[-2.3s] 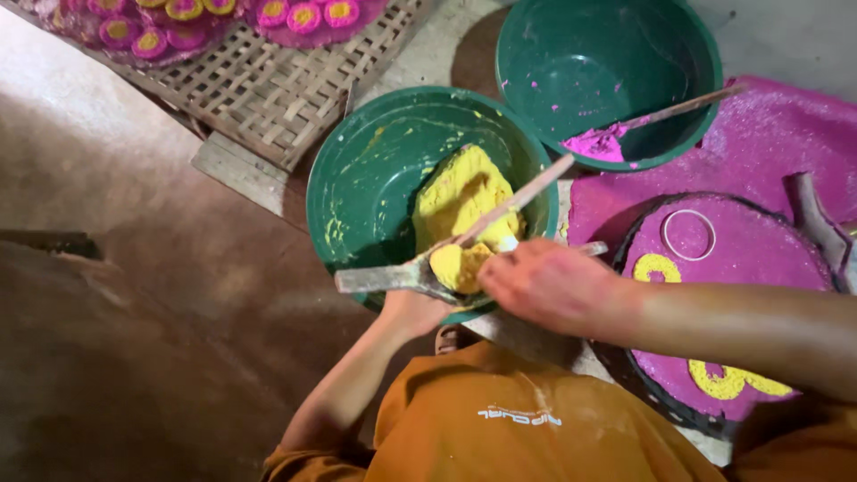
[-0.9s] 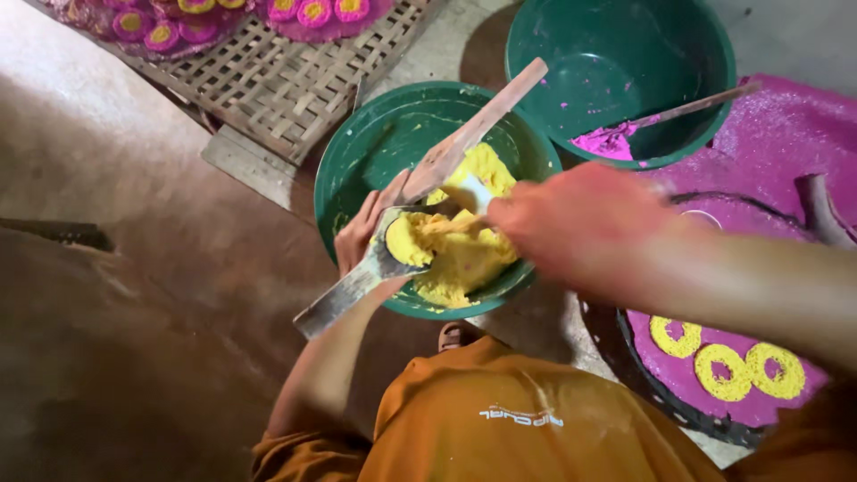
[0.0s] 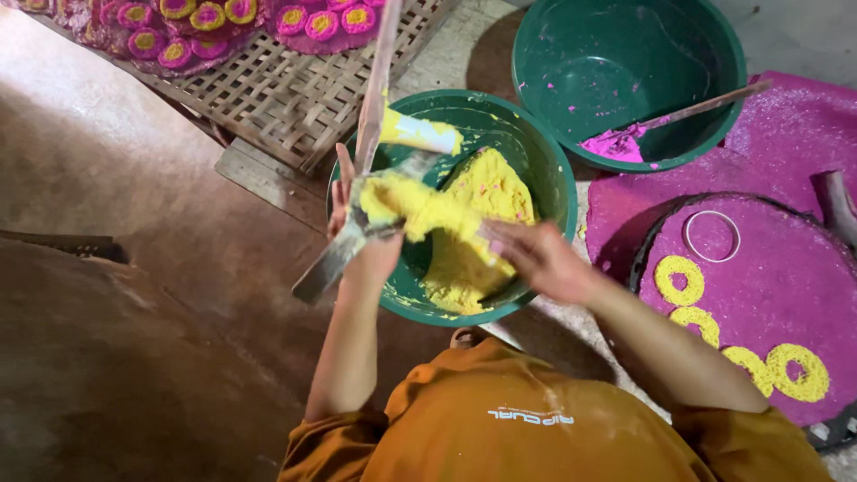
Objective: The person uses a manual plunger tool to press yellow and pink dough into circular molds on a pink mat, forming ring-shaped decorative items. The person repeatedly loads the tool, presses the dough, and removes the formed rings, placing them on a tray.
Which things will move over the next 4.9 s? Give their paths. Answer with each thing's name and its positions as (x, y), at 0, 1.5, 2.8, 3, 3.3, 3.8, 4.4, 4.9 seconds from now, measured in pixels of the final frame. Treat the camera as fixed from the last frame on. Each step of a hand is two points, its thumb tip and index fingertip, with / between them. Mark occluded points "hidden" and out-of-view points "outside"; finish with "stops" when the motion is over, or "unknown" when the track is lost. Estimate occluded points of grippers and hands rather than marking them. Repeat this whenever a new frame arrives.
wooden dough press with brass nozzle: (375, 194) (746, 421) outside (844, 383) (720, 361) (732, 295) (734, 291) (699, 291)
wooden spatula for yellow dough: (469, 228) (433, 287) stops
white ring mold: (712, 236) (712, 236) (661, 305) (657, 306) (649, 313) stops
left hand: (411, 201)/(386, 174) (765, 461)/(769, 441) (648, 336)/(669, 328) (657, 334)/(676, 313) (673, 228)/(746, 234) (658, 194)/(678, 191) (654, 193)/(673, 201) (639, 188)/(662, 199)
right hand: (489, 247)/(474, 217) (807, 474)/outside outside/(830, 427) (841, 478)/(796, 417) (800, 425)/(705, 417) (802, 336)/(748, 379) (783, 324)/(760, 365) (747, 337)/(720, 375)

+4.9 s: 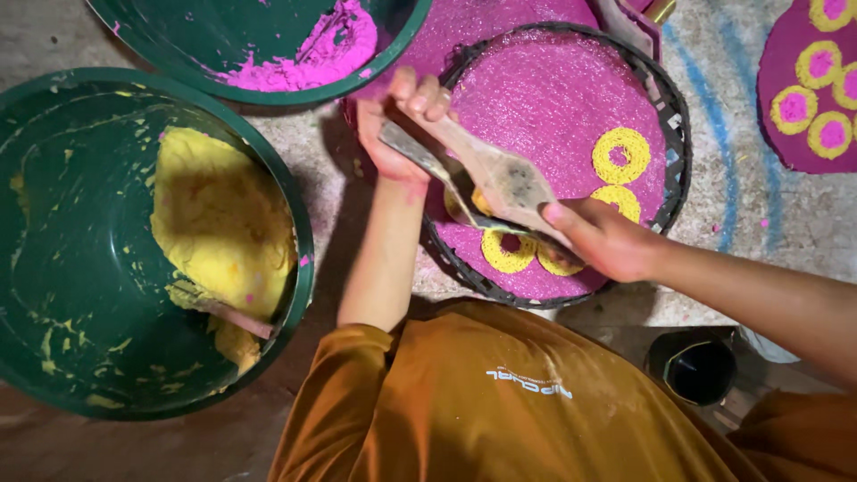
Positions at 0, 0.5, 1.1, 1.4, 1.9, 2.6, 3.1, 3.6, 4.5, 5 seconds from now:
wooden dough press with brass nozzle: (493, 187) (697, 214) (750, 255) (741, 239) (636, 230) (509, 188) (513, 166) (554, 175) (770, 232) (645, 220)
white ring mold: (478, 202) (481, 200) (493, 138) (495, 178) (486, 200) (486, 200) (486, 200) (486, 200) (574, 187) (597, 207)
round black tray with pink mat: (552, 163) (552, 163) (568, 187) (581, 174) (568, 168) stops
left hand: (373, 94)/(401, 100) (482, 236)/(490, 156) (452, 144)/(439, 97) (473, 216)/(483, 197) (474, 193)/(491, 160) (372, 110)/(410, 125) (385, 80)/(414, 100) (450, 121)/(476, 114) (558, 219)/(593, 143) (572, 109)/(629, 105)
right hand: (553, 210)/(549, 248) (794, 282)/(660, 262) (829, 339)/(695, 295) (814, 322)/(683, 284) (709, 272)/(630, 270) (565, 198)/(566, 242) (556, 186)/(556, 202) (619, 193)/(613, 205) (838, 294)/(726, 271) (705, 238)/(666, 278)

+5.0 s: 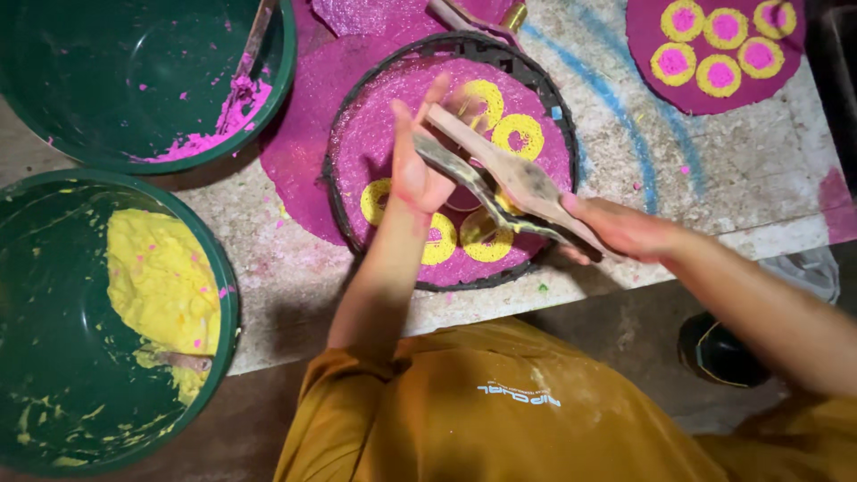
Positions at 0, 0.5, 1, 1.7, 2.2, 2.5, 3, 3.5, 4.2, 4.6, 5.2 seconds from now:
wooden dough press with brass nozzle: (509, 190) (465, 174) (454, 156) (516, 113) (621, 170) (631, 176) (405, 434) outside outside outside outside
wooden spatula for yellow dough: (181, 359) (181, 359) (181, 359) (181, 359) (181, 359) (181, 359) (181, 359) (181, 359) (181, 359) (146, 328) (112, 291)
white ring mold: (463, 190) (463, 190) (463, 190) (463, 190) (467, 183) (409, 141) (395, 130) stops
left hand: (394, 112)/(447, 96) (338, 126)/(372, 139) (320, 105)/(359, 123) (438, 162)/(431, 115) (468, 216)/(465, 138) (446, 186)/(421, 83) (393, 409)/(398, 383) outside (40, 428)/(33, 401) outside outside
right hand: (575, 192)/(565, 239) (506, 167)/(530, 199) (496, 163)/(506, 171) (569, 128)/(578, 152) (664, 209)/(616, 221) (647, 231)/(609, 233) (453, 442)/(419, 367) outside (94, 336)/(58, 299) (170, 325)/(167, 314) (145, 273)/(150, 277)

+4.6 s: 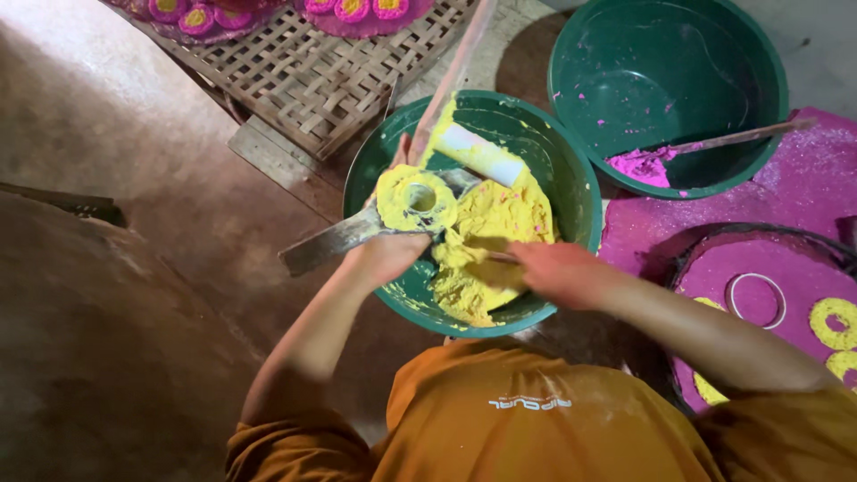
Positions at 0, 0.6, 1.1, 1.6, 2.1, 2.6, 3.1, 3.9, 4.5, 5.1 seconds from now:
wooden dough press with brass nozzle: (418, 194) (440, 179) (453, 238) (408, 171) (420, 170) (415, 172) (424, 176) (454, 215) (412, 184) (401, 177)
wooden spatula for yellow dough: (498, 256) (566, 235) (532, 257) (476, 252) (499, 243) (503, 222) (503, 230) (503, 222) (474, 229) (532, 169)
left hand: (437, 218)/(417, 152) (436, 187)/(430, 116) (467, 250)/(471, 209) (430, 175)/(402, 133) (449, 193)/(421, 142) (446, 189)/(399, 138) (447, 190)/(402, 129) (455, 241)/(450, 192) (432, 196)/(408, 155) (419, 217)/(416, 177)
right hand: (518, 271)/(509, 259) (608, 249)/(586, 248) (525, 262)/(507, 239) (511, 272)/(496, 237) (531, 265)/(517, 235) (537, 255)/(523, 229) (544, 252)/(527, 230) (557, 244)/(551, 231) (511, 262)/(493, 223) (568, 210)/(550, 168)

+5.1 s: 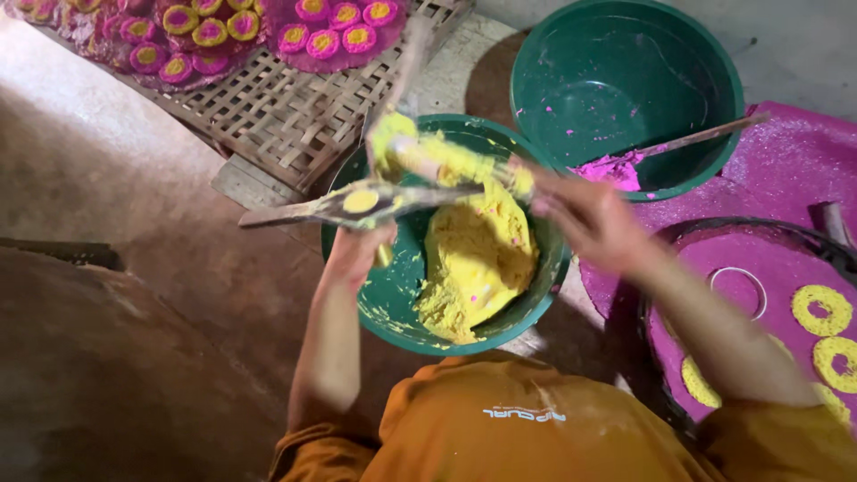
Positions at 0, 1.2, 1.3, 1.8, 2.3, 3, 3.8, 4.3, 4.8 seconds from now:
wooden dough press with brass nozzle: (375, 190) (427, 178) (412, 177) (394, 202) (522, 267) (716, 430) outside outside (798, 397)
wooden spatula for yellow dough: (495, 171) (471, 164) (456, 170) (501, 136) (476, 207) (449, 285) stops
white ring mold: (737, 293) (737, 293) (737, 293) (737, 293) (737, 293) (737, 293) (737, 293) (713, 337) (680, 342)
round black tray with pink mat: (761, 335) (761, 335) (761, 335) (761, 335) (761, 335) (761, 335) (724, 345) (750, 344) (744, 342)
left hand: (395, 227)/(390, 189) (454, 230)/(439, 178) (440, 226)/(424, 170) (404, 253)/(402, 197) (497, 319)/(519, 295) (699, 460)/(715, 430) (638, 301)/(622, 279) (663, 349)/(683, 340) (700, 292)/(726, 285)
right hand: (530, 207)/(507, 168) (490, 197)/(481, 177) (496, 198)/(488, 177) (550, 153)/(533, 120) (587, 226)/(600, 135) (764, 478)/(823, 414) outside outside outside/(769, 448)

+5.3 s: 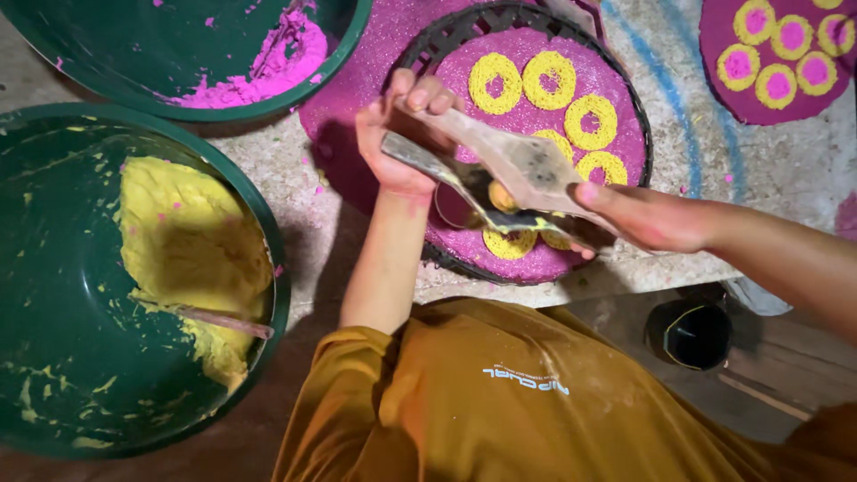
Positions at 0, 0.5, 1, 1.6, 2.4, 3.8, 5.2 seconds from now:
wooden dough press with brass nozzle: (509, 181) (486, 171) (466, 174) (656, 158) (659, 172) (531, 121) (612, 85)
white ring mold: (461, 202) (461, 202) (461, 202) (460, 199) (505, 129) (494, 151) (494, 151)
left hand: (373, 102)/(400, 95) (369, 104)/(387, 104) (343, 99)/(369, 105) (455, 235)/(456, 154) (509, 143)/(492, 59) (397, 27)/(440, 43) (490, 93)/(485, 66)
right hand: (583, 189)/(566, 237) (546, 187)/(564, 228) (523, 194)/(544, 235) (750, 213)/(653, 202) (701, 220)/(646, 223) (583, 132)/(587, 188) (676, 123)/(661, 149)

